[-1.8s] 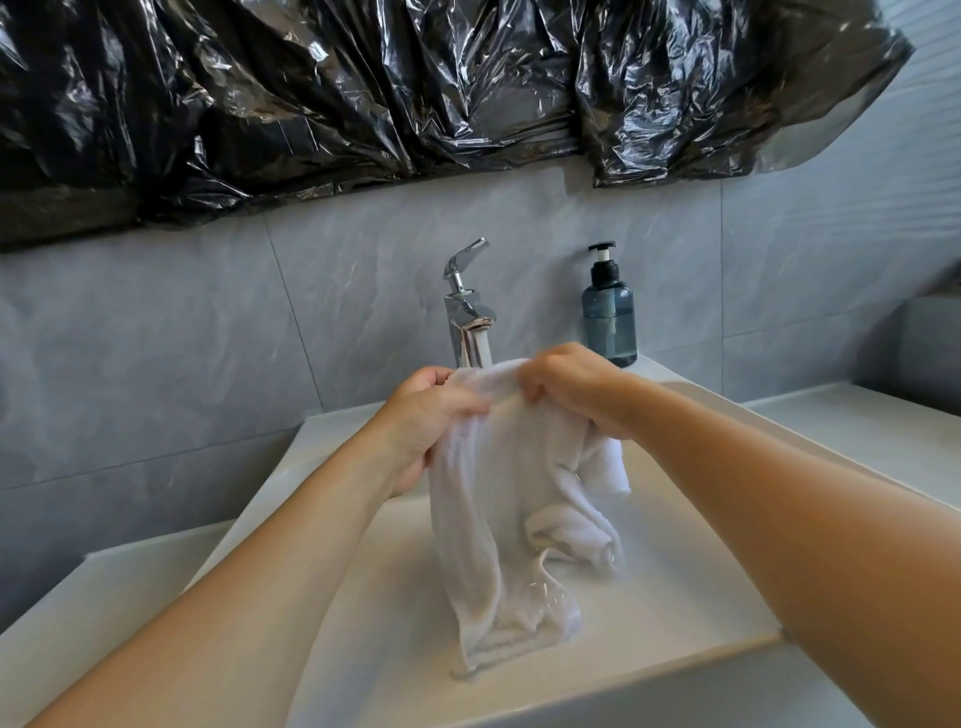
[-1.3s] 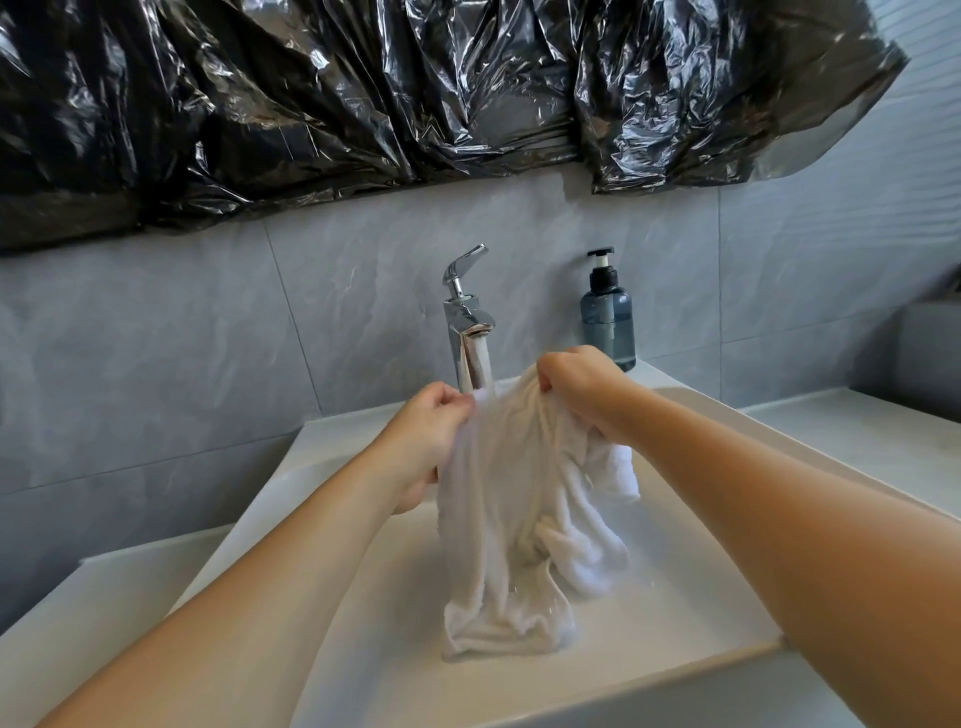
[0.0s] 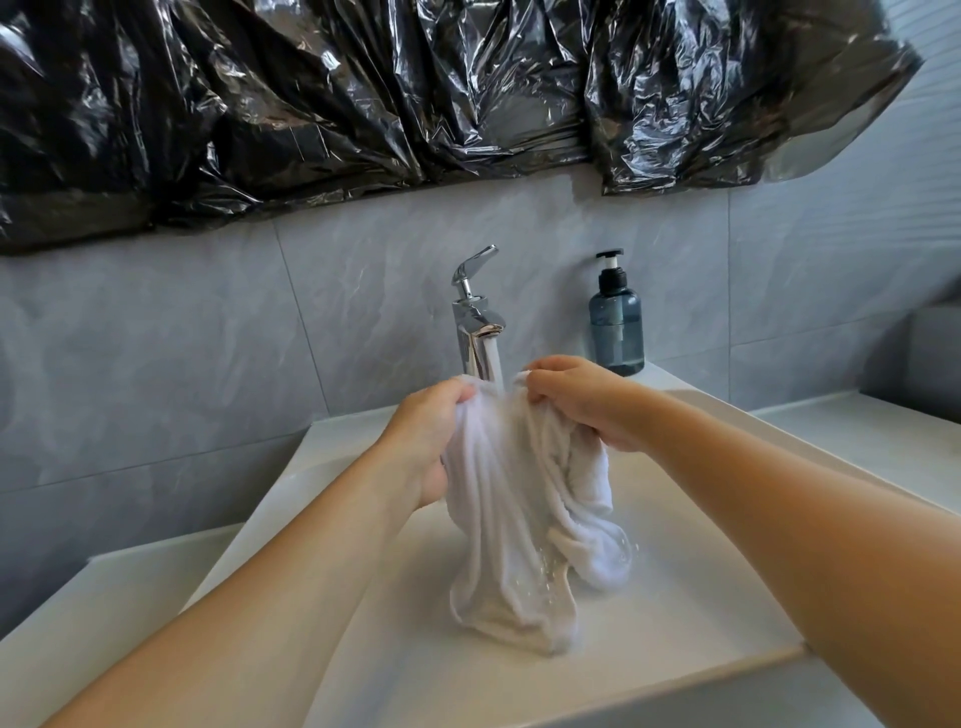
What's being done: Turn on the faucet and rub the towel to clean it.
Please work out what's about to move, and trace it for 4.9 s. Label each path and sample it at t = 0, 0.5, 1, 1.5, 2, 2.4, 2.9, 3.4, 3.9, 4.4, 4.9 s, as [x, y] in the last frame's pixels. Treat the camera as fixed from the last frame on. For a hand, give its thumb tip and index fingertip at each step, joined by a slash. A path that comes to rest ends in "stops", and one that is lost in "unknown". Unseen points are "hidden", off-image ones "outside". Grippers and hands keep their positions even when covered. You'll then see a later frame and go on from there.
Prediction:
wet white towel: [533, 510] [479, 475] [476, 479] [480, 477] [494, 475] [526, 467] [515, 482] [500, 484] [522, 462] [532, 456] [515, 459]
left hand: [474, 395]/[490, 396] [397, 361]/[405, 361] [399, 374]/[404, 377] [410, 375]/[413, 381] [442, 377]/[448, 377] [535, 449]/[513, 403] [499, 402]/[483, 421] [472, 372]/[461, 387] [487, 418]/[473, 392] [509, 445]/[516, 422] [488, 390]/[493, 411]
right hand: [531, 392]/[517, 398] [519, 472]/[517, 434] [506, 418]/[492, 431] [489, 425]/[490, 416] [518, 394]/[529, 399] [565, 355]/[568, 354] [541, 383]/[546, 390] [501, 461]/[483, 430] [551, 384]/[567, 382] [549, 392]/[554, 398] [527, 393]/[521, 393]

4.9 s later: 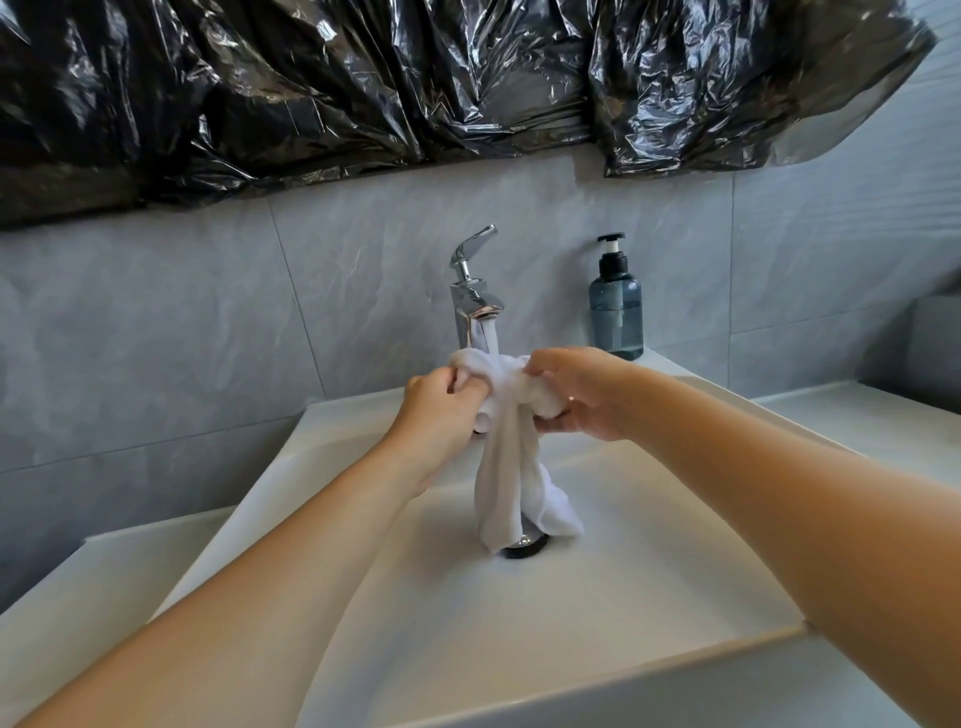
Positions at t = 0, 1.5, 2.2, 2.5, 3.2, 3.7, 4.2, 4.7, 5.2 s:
wet white towel: [512, 443] [538, 426] [500, 426] [465, 432] [505, 409] [504, 407] [515, 414] [521, 420] [522, 421]
left hand: [485, 372]/[490, 394] [504, 361]/[491, 366] [446, 336]/[456, 352] [397, 327]/[411, 325] [486, 403]/[481, 371] [491, 367]/[466, 371] [516, 374]/[494, 373] [528, 379]/[493, 375] [515, 397]/[499, 378]
right hand: [525, 377]/[519, 377] [554, 350]/[557, 356] [539, 385]/[537, 343] [491, 459]/[487, 416] [526, 336]/[530, 374] [527, 355]/[521, 354] [514, 363]/[526, 374] [529, 369]/[534, 383] [526, 375]/[532, 388]

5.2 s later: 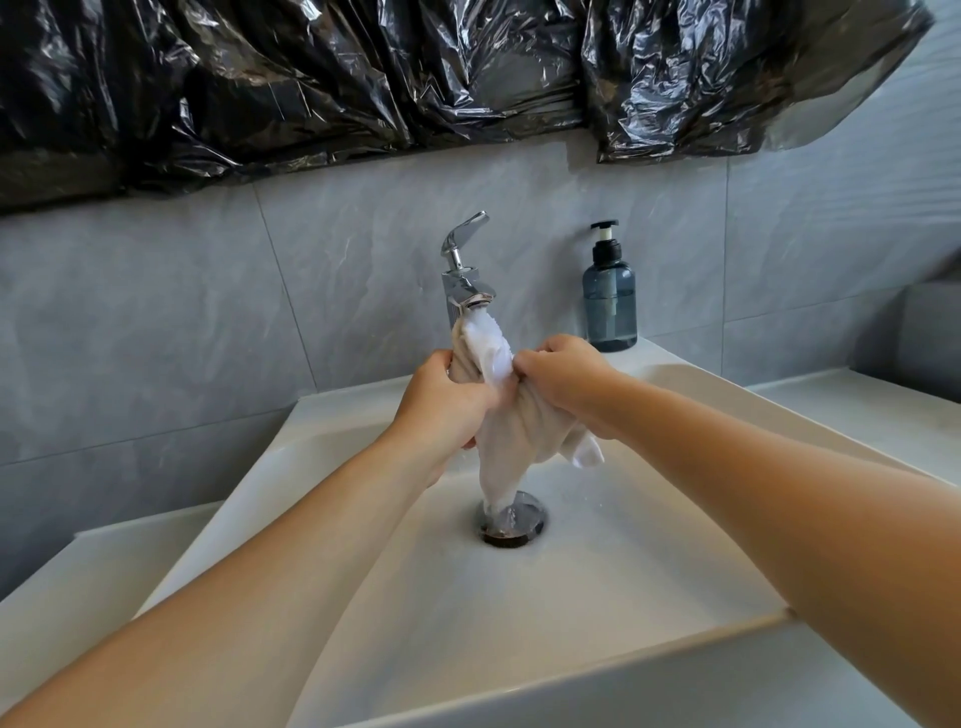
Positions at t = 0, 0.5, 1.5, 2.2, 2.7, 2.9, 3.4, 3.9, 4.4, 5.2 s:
wet white towel: [515, 410] [516, 411] [514, 410] [528, 411] [498, 404] [476, 402] [492, 401] [482, 385] [487, 383] [501, 396]
left hand: [507, 386]/[491, 367] [520, 380]/[494, 369] [516, 372]/[454, 361] [491, 381]/[500, 392] [477, 401]/[467, 359] [462, 386]/[466, 353] [488, 418]/[491, 366] [480, 375]/[451, 367] [474, 346]/[478, 341] [484, 361]/[487, 359]
right hand: [519, 364]/[525, 377] [517, 364]/[523, 383] [515, 321]/[512, 372] [540, 343]/[535, 354] [547, 391]/[520, 388] [512, 431]/[498, 369] [505, 426]/[487, 377] [487, 413]/[486, 338] [489, 412]/[485, 335] [499, 387]/[482, 360]

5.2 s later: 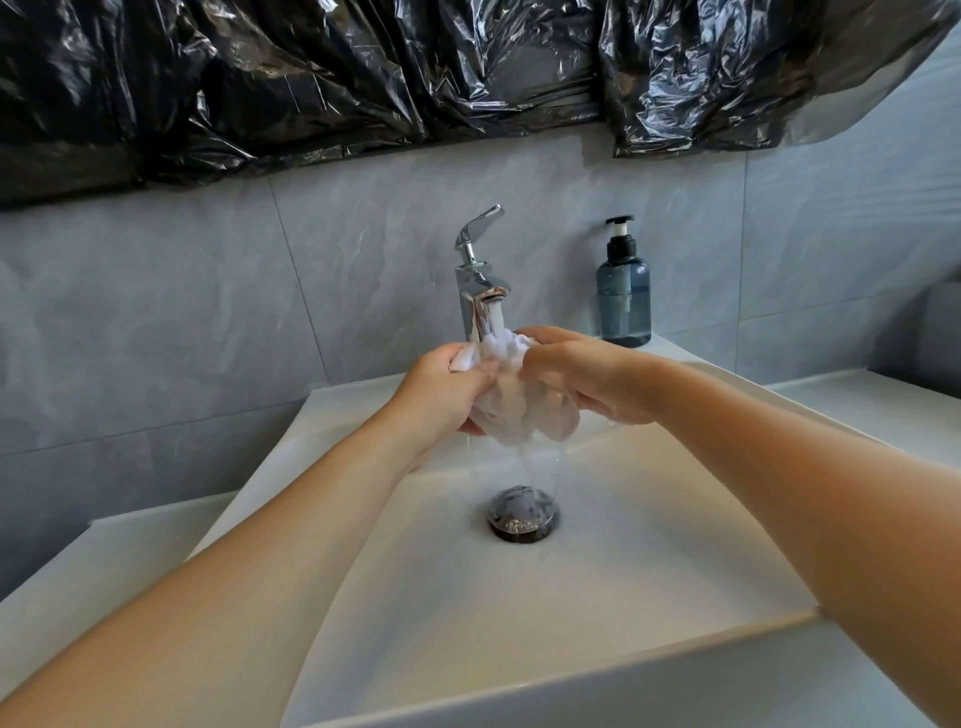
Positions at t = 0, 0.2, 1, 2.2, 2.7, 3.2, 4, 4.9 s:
left hand: [497, 356]/[500, 355] [497, 359]/[488, 362] [498, 348]/[500, 369] [498, 351]/[493, 384] stops
right hand: [513, 382]/[495, 355] [504, 394]/[497, 361] [520, 368]/[508, 360] [517, 367]/[507, 361] [520, 368]/[509, 362] stops

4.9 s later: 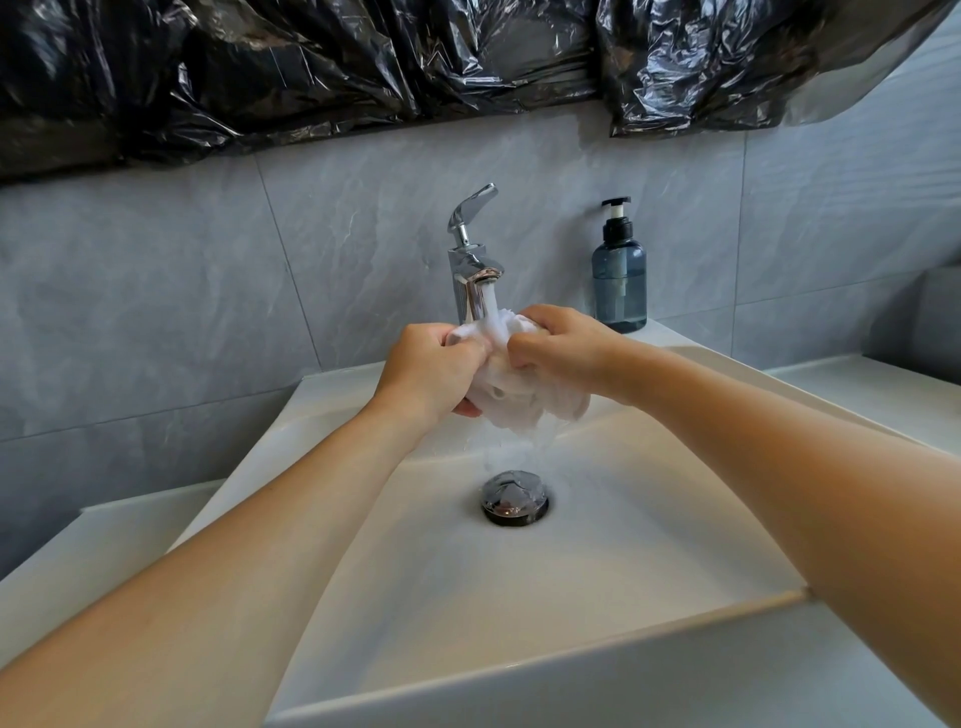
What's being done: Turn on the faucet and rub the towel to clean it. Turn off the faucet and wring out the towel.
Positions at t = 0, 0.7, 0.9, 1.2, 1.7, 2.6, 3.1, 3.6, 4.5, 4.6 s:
wet white towel: [514, 375] [513, 375] [513, 374] [514, 374] [514, 374] [512, 376] [512, 384] [542, 417] [761, 497] [761, 497]
left hand: [487, 339]/[489, 364] [488, 340]/[491, 364] [490, 340]/[491, 364] [484, 344]/[489, 364] [489, 342]/[490, 365] [483, 344]/[488, 368] [490, 348]/[486, 373] [519, 368]/[514, 393] [437, 244]/[473, 245] [427, 218]/[448, 192]
right hand: [510, 352]/[506, 351] [512, 353]/[506, 354] [510, 352]/[504, 352] [510, 352]/[505, 353] [509, 354]/[505, 353] [509, 354]/[508, 355] [505, 358]/[506, 358] [528, 384]/[544, 390] [643, 239]/[602, 229] [597, 214]/[550, 185]

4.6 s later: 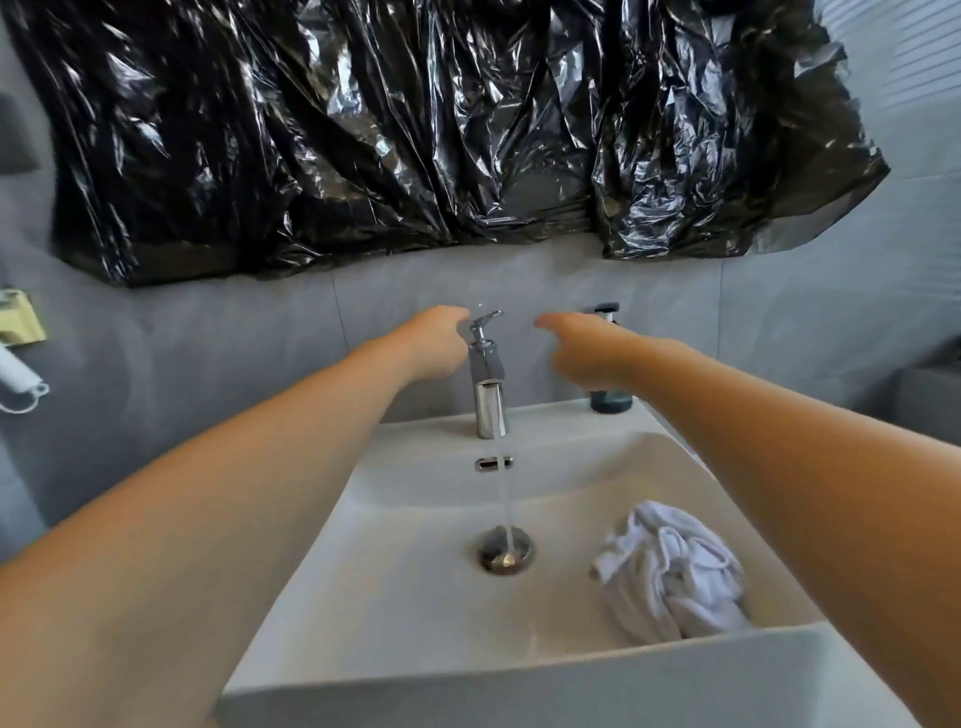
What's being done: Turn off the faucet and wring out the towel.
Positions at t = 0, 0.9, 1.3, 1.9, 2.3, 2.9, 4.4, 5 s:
wet white towel: [670, 573] [670, 573] [617, 574] [437, 508] [401, 477] [371, 563] [441, 594] [373, 617]
left hand: [448, 340]/[467, 314] [559, 497]/[555, 476] [546, 504]/[550, 525] [414, 347]/[419, 368] [369, 379]/[390, 368] [323, 442]/[327, 421] [318, 478]/[326, 490] [299, 560]/[259, 565]
right hand: [568, 350]/[541, 317] [660, 503]/[634, 496] [629, 529]/[620, 522] [534, 522]/[543, 533] [391, 473]/[405, 447] [525, 456]/[465, 423] [409, 591]/[421, 584] [402, 654]/[440, 621]

